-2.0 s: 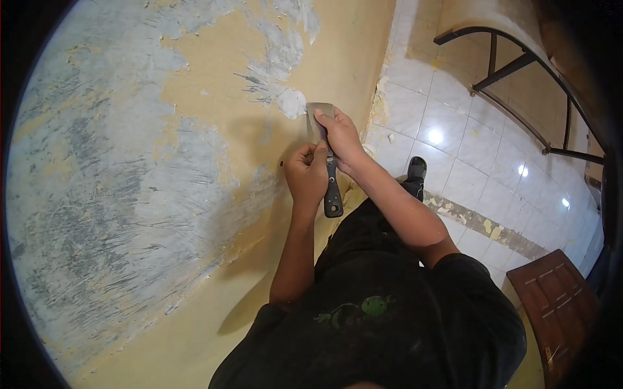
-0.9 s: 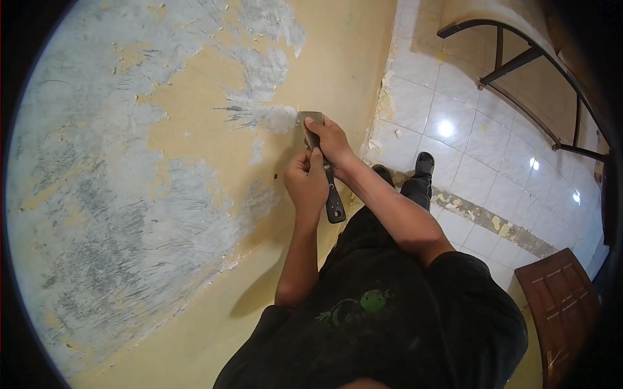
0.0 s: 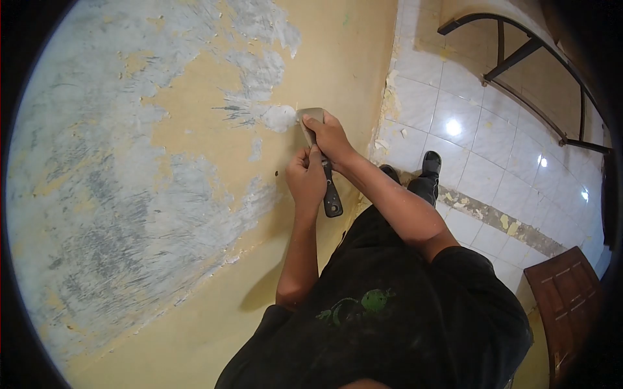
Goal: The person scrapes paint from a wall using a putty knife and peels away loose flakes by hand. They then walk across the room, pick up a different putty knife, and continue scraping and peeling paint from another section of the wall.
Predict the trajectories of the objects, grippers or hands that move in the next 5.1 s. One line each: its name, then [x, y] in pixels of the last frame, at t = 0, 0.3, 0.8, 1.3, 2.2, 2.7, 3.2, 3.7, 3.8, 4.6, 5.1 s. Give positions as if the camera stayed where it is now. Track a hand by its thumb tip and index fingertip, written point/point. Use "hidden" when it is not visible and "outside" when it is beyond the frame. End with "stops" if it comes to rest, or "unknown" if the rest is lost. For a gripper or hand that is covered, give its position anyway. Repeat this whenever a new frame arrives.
putty knife with black handle: [322, 159] [325, 162] [298, 234] [298, 229] stops
left hand: [314, 147]/[318, 157] [315, 151]/[318, 164] [296, 234]/[292, 244] [295, 230]/[293, 240] [296, 231]/[293, 238] [296, 230]/[292, 238] [297, 231]/[295, 236] [295, 229]/[293, 237] stops
right hand: [305, 113]/[302, 118] [309, 115]/[305, 124] [301, 110]/[306, 103] [302, 114]/[303, 110] [303, 108]/[303, 106] [301, 114]/[300, 110] [303, 107]/[303, 104] [303, 110]/[303, 104] [302, 109]/[303, 104] [302, 109]/[302, 99] [312, 81]/[314, 78]

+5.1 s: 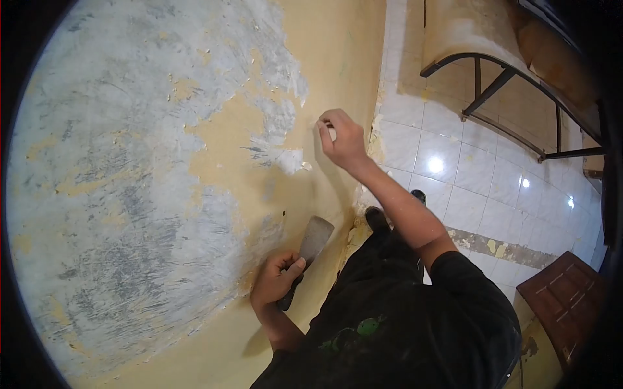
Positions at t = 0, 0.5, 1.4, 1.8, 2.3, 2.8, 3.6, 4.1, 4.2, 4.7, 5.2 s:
putty knife with black handle: [303, 263] [304, 261] [306, 262] [303, 261] [312, 271] [305, 267] [497, 334] [515, 297] [517, 291] [525, 265] hidden
left hand: [301, 261]/[300, 269] [304, 260]/[300, 269] [306, 262]/[304, 268] [305, 258]/[304, 263] [313, 270]/[308, 278] [311, 266]/[305, 276] [507, 330]/[496, 334] [464, 273]/[453, 278] [470, 276]/[459, 280] [530, 259]/[524, 266] [533, 271]/[528, 280]
right hand: [318, 129]/[321, 126] [338, 155]/[335, 148] [305, 172]/[307, 167] [310, 174]/[312, 173] [338, 196]/[340, 191] [455, 272]/[455, 273] [461, 339]/[460, 339] [479, 328]/[478, 327] [491, 326]/[490, 325] [529, 308]/[529, 307] [534, 310]/[532, 309]

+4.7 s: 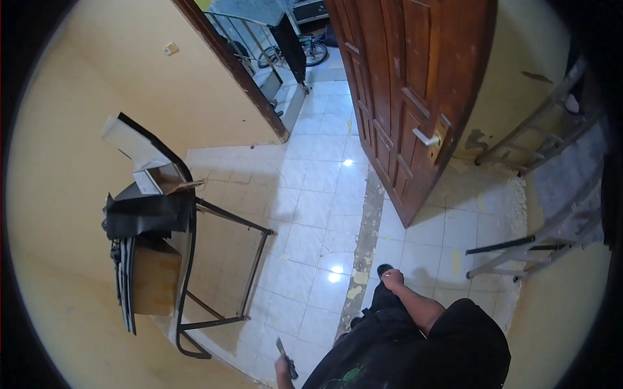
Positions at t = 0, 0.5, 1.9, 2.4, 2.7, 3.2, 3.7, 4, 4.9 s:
putty knife with black handle: [286, 359] hidden hidden [359, 381] outside outside outside outside outside
left hand: [283, 351]/[289, 358] [303, 334]/[313, 339] [319, 347]/[327, 347] [342, 382]/[348, 378] outside outside outside outside outside
right hand: [383, 277]/[383, 276] [397, 248]/[398, 247] [392, 252]/[395, 256] [346, 284]/[347, 274] [298, 353]/[301, 353] outside unknown

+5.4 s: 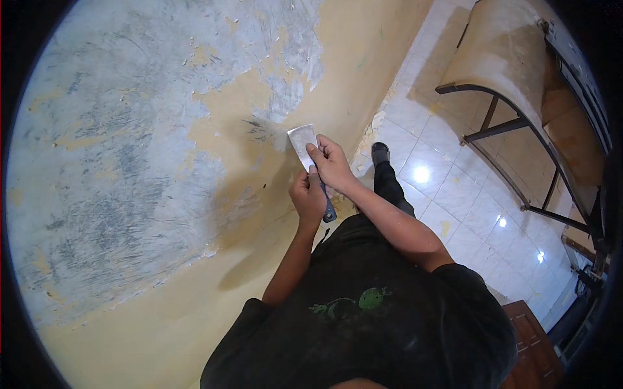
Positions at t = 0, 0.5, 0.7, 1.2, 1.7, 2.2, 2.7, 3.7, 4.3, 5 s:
putty knife with black handle: [314, 173] [307, 163] [310, 172] [314, 176] [310, 171] [317, 180] [311, 182] [312, 183] [312, 165] [265, 243]
left hand: [312, 166]/[321, 174] [306, 158]/[313, 168] [309, 165]/[316, 175] [314, 169]/[319, 178] [314, 166]/[318, 175] [316, 175]/[322, 183] [307, 173]/[314, 179] [307, 171]/[314, 178] [309, 153]/[313, 162] [264, 237]/[263, 245]
right hand: [308, 144]/[307, 152] [304, 133]/[300, 141] [305, 142]/[302, 150] [311, 144]/[306, 152] [333, 123]/[327, 134] [312, 145]/[306, 144] [307, 145]/[303, 140] [309, 143]/[304, 140] [315, 126]/[311, 126] [300, 135]/[307, 136]

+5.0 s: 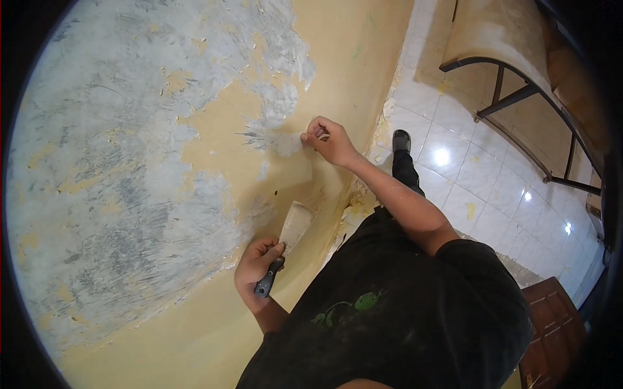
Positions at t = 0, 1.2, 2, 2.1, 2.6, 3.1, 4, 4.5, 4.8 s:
putty knife with black handle: [282, 250] [285, 250] [286, 248] [287, 247] [287, 248] [287, 248] [285, 248] [293, 242] [330, 248]
left hand: [281, 244]/[281, 252] [285, 247]/[283, 251] [285, 247]/[283, 251] [285, 246]/[283, 251] [285, 247]/[284, 248] [285, 247]/[284, 246] [285, 243]/[287, 245] [294, 238]/[295, 239] [327, 248]/[326, 248]
right hand: [304, 136]/[312, 136] [307, 138]/[308, 133] [315, 138]/[323, 125] [309, 141]/[322, 124] [304, 143]/[322, 124] [315, 135]/[325, 117] [318, 176]/[325, 145] [411, 203]/[414, 197] [426, 209]/[429, 207]

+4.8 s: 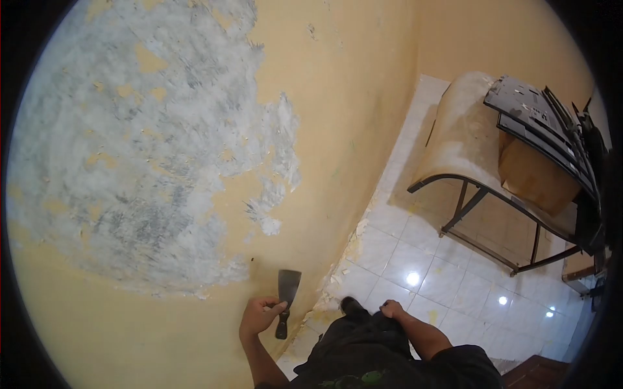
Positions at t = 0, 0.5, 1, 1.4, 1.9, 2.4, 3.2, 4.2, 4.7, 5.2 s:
putty knife with black handle: [285, 305] [319, 339] [322, 346] [323, 333] [266, 294] [257, 291] [263, 288] [265, 285] stops
left hand: [283, 303]/[281, 306] [319, 335]/[315, 342] [324, 342]/[321, 349] [325, 333]/[322, 338] [275, 296]/[268, 297] [261, 296]/[259, 288] [269, 293]/[267, 284] [273, 290]/[268, 283] stops
right hand: [380, 306]/[384, 306] [418, 322]/[419, 321] [421, 335]/[423, 335] [398, 313]/[400, 313] [285, 255]/[295, 239] [282, 234]/[296, 221] [282, 234]/[295, 222] [289, 232]/[296, 224] [281, 236]/[287, 233] [279, 236]/[286, 235]

